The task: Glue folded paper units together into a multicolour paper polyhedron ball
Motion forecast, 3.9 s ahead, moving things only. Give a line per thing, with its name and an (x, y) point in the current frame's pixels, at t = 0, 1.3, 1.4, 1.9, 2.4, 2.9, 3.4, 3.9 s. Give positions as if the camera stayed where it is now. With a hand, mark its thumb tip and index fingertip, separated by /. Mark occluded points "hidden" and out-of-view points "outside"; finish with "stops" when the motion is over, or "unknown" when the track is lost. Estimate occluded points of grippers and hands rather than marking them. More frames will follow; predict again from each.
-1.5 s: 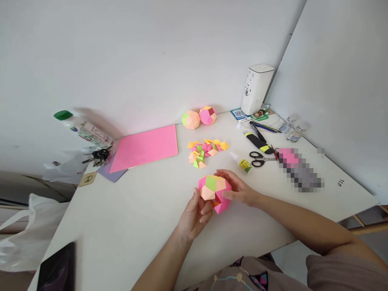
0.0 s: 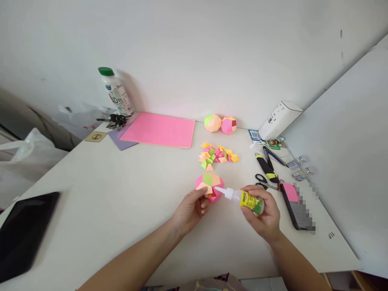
glue bottle with yellow label: (246, 200) (234, 224) (234, 224) (232, 227) (232, 228) (231, 228) (237, 224) (238, 218)
left hand: (208, 187)/(205, 196) (215, 194)/(211, 203) (215, 194)/(211, 204) (215, 194)/(211, 204) (215, 194)/(211, 203) (215, 194)/(210, 203) (213, 194)/(211, 201) (214, 194)/(212, 200)
right hand: (244, 205)/(249, 194) (226, 237)/(232, 216) (225, 237)/(231, 217) (224, 236)/(230, 219) (222, 238)/(229, 220) (223, 239)/(229, 220) (231, 239)/(235, 213) (231, 229)/(236, 210)

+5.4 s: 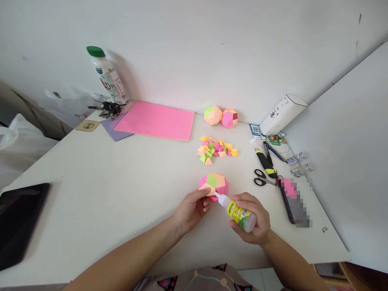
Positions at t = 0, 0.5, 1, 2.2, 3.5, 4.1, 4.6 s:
partly built multicolour paper ball: (213, 187) (214, 186) (214, 186) (213, 187) (207, 178) stops
glue bottle with yellow label: (239, 213) (236, 217) (236, 217) (251, 192) (248, 175) stops
peach folded paper unit: (222, 154) (222, 154) (222, 154) (222, 154) (221, 153) (222, 186) (218, 192)
left hand: (211, 188)/(210, 194) (213, 187)/(209, 195) (212, 188)/(207, 195) (209, 187)/(207, 193) (203, 177)/(200, 184) (206, 183)/(204, 185) (206, 185)/(208, 183)
right hand: (232, 222)/(237, 204) (230, 226)/(234, 208) (231, 226)/(234, 207) (249, 200)/(256, 188) (223, 157)/(219, 155) (223, 190)/(222, 187) (218, 194)/(217, 192)

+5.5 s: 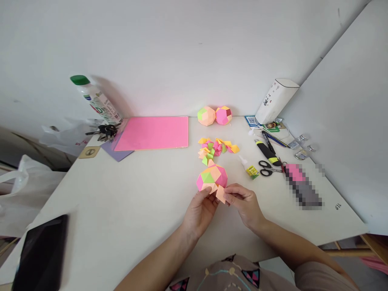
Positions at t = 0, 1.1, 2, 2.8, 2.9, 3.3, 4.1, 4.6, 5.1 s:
partly built multicolour paper ball: (212, 179) (214, 181) (211, 185) (212, 185) (212, 185) (212, 187) (216, 186) stops
left hand: (212, 186)/(213, 184) (215, 187)/(217, 188) (215, 188)/(216, 188) (217, 189)/(217, 189) (218, 190)/(218, 190) (220, 193)/(220, 191) (207, 185)/(202, 180) (220, 194)/(208, 176) (221, 197)/(208, 178)
right hand: (225, 195)/(224, 193) (223, 196)/(223, 194) (222, 196)/(221, 193) (222, 195)/(223, 193) (222, 195)/(223, 193) (224, 195)/(226, 193) (228, 189)/(230, 186) (226, 191)/(227, 188) (225, 194)/(227, 190)

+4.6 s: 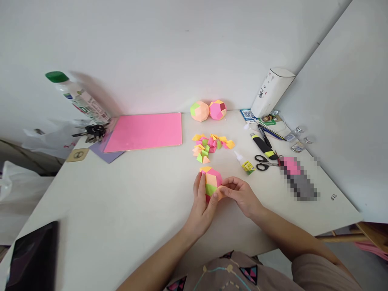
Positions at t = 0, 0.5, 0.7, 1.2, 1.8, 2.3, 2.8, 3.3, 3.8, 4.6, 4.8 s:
partly built multicolour paper ball: (211, 184) (211, 185) (211, 185) (212, 184) (217, 201) (219, 201) (218, 197) (224, 202) (222, 202) (209, 180) (208, 179)
peach folded paper unit: (220, 194) (220, 195) (220, 195) (222, 194) (227, 206) (228, 202) (229, 199) (234, 204) (231, 203) (220, 189) (214, 191)
left hand: (215, 192)/(203, 173) (217, 195)/(202, 176) (216, 195)/(202, 176) (218, 198)/(204, 176) (214, 194)/(211, 173) (216, 194)/(213, 178) (213, 194)/(210, 176) (219, 199)/(217, 179) (218, 198)/(215, 180) (224, 198)/(223, 195) (215, 190)/(214, 192)
right hand: (221, 188)/(222, 185) (220, 191)/(222, 187) (220, 192)/(222, 186) (220, 193)/(224, 188) (224, 203)/(223, 196) (224, 192)/(224, 190) (226, 186)/(224, 187) (228, 192)/(228, 191) (232, 193)/(227, 196) (225, 187)/(223, 184) (220, 194)/(217, 191)

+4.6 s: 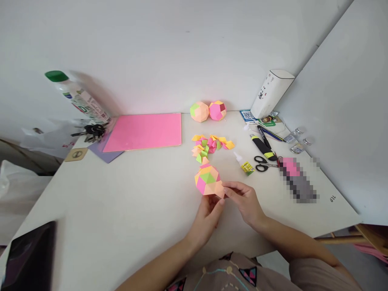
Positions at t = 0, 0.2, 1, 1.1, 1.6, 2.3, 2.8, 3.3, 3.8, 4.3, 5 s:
partly built multicolour paper ball: (208, 181) (207, 180) (205, 177) (206, 179) (214, 185) stops
glue bottle with yellow label: (245, 167) (245, 167) (245, 164) (249, 162) (244, 185) (243, 193) (243, 192) (242, 191) (242, 191) (244, 181) (240, 183)
peach folded paper unit: (219, 190) (213, 191) (202, 186) (202, 187) (210, 194) (213, 196) stops
left hand: (223, 199)/(222, 196) (214, 190)/(213, 193) (204, 182)/(204, 184) (205, 182)/(205, 184) (214, 190)/(215, 194) (218, 192)/(217, 201) (219, 194)/(215, 206) (218, 193)/(215, 205) (218, 193)/(215, 205) (217, 193)/(216, 202) (217, 194)/(214, 201)
right hand: (224, 188)/(222, 185) (219, 195)/(216, 192) (243, 167)/(244, 158) (244, 165)/(248, 157) (244, 191)/(246, 179) (239, 207)/(243, 185) (239, 207)/(244, 185) (239, 203)/(243, 183) (239, 203)/(242, 183) (246, 183)/(246, 174) (242, 181)/(239, 176)

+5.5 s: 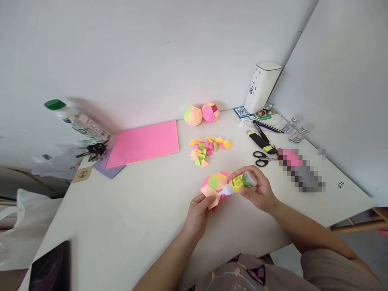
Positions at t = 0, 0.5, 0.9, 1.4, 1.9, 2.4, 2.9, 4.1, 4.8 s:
partly built multicolour paper ball: (215, 188) (217, 188) (216, 187) (216, 187) (215, 186) (214, 186) (210, 187) (219, 200) (206, 193)
glue bottle with yellow label: (239, 183) (241, 187) (241, 186) (243, 164) (238, 165) stops
peach folded paper unit: (212, 199) (212, 199) (212, 199) (207, 195) (210, 195) (214, 195) (212, 202) (232, 212) (222, 205)
left hand: (217, 195)/(217, 199) (216, 195)/(217, 200) (217, 195)/(217, 200) (210, 191)/(207, 198) (213, 191)/(212, 196) (216, 192)/(220, 201) (238, 244)/(234, 246) (212, 190)/(209, 180) (205, 187)/(193, 178)
right hand: (240, 189)/(238, 176) (239, 196)/(236, 179) (239, 196)/(237, 180) (244, 160)/(250, 165) (236, 165)/(241, 169) (225, 194)/(219, 174) (227, 188)/(219, 173) (229, 186)/(222, 182) (222, 203)/(221, 204)

